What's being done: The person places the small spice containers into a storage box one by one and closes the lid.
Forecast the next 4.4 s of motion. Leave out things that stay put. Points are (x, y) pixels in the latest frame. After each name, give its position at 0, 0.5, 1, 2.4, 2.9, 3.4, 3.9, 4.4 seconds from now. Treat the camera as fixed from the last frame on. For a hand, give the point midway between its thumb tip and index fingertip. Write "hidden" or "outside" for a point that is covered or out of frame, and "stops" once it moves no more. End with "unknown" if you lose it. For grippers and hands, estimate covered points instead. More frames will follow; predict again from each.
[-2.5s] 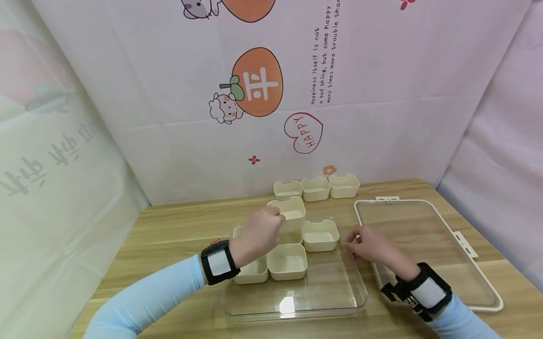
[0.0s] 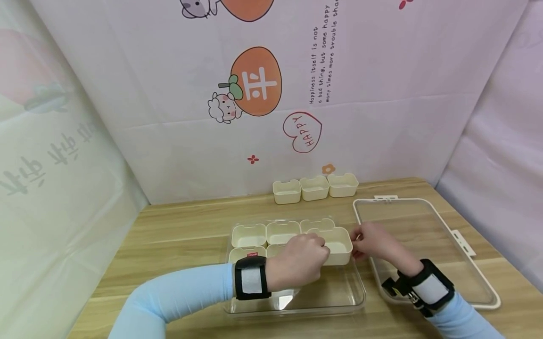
small cream spice container: (333, 246) (333, 249) (333, 254) (329, 256) stops
left hand: (320, 260) (320, 263) (321, 268) (320, 273) (320, 271) (320, 268) (327, 257) (312, 216)

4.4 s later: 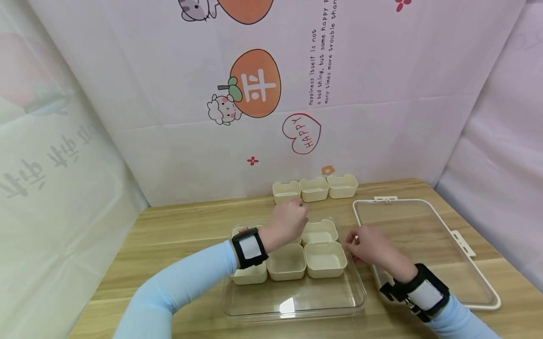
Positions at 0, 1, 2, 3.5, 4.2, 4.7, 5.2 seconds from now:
left hand: (312, 217) (292, 191) (290, 193) (289, 189) (285, 191) (278, 199) (275, 207)

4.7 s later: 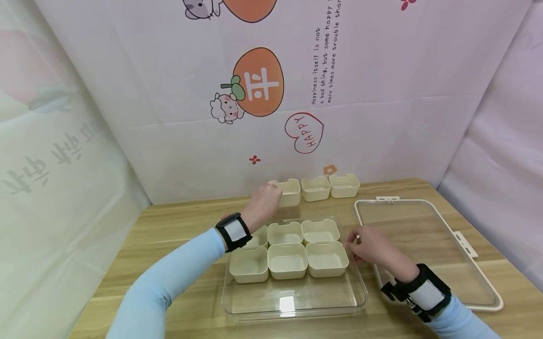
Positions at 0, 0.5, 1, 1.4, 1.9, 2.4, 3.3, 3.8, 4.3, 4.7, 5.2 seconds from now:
small cream spice container: (287, 192) (285, 195) (280, 202) (275, 210) (271, 220) (267, 233) (265, 260) (264, 270) (263, 277) (262, 288) (260, 290)
left hand: (280, 199) (277, 206) (272, 213) (265, 222) (260, 233) (259, 249) (254, 275) (252, 288) (251, 295) (247, 309) (247, 311)

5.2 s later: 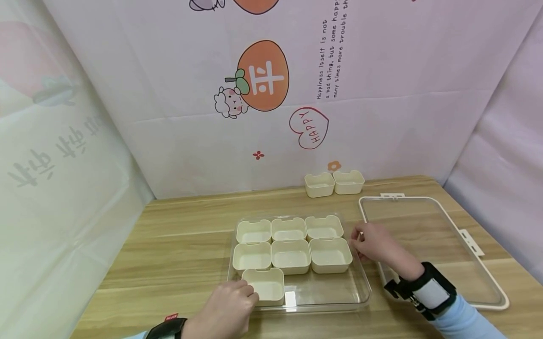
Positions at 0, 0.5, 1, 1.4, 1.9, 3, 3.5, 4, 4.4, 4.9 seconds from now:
left hand: (250, 306) (250, 308) (248, 305) (246, 305) (241, 305) (238, 305) (260, 269) (276, 245) (290, 231) (294, 215)

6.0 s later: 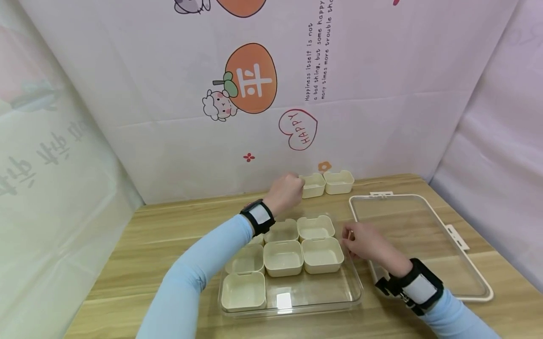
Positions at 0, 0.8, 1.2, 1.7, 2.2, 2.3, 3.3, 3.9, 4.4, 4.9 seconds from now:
small cream spice container: (312, 186) (312, 186) (312, 186) (315, 185) (314, 186) (314, 186) (313, 186) (313, 185) (302, 184) (301, 190)
left hand: (303, 190) (309, 187) (308, 189) (309, 189) (310, 186) (311, 186) (312, 182) (309, 188) (298, 191) (295, 199)

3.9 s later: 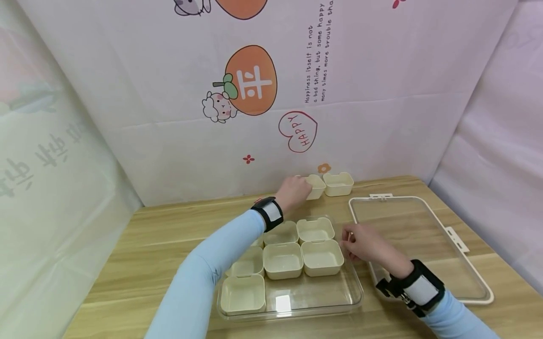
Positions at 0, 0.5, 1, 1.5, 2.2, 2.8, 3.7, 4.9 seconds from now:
small cream spice container: (313, 186) (303, 186) (302, 192) (300, 197) (290, 207) (282, 221) (280, 240) (286, 271)
left hand: (309, 190) (298, 193) (295, 201) (293, 207) (281, 219) (272, 231) (268, 253) (273, 283)

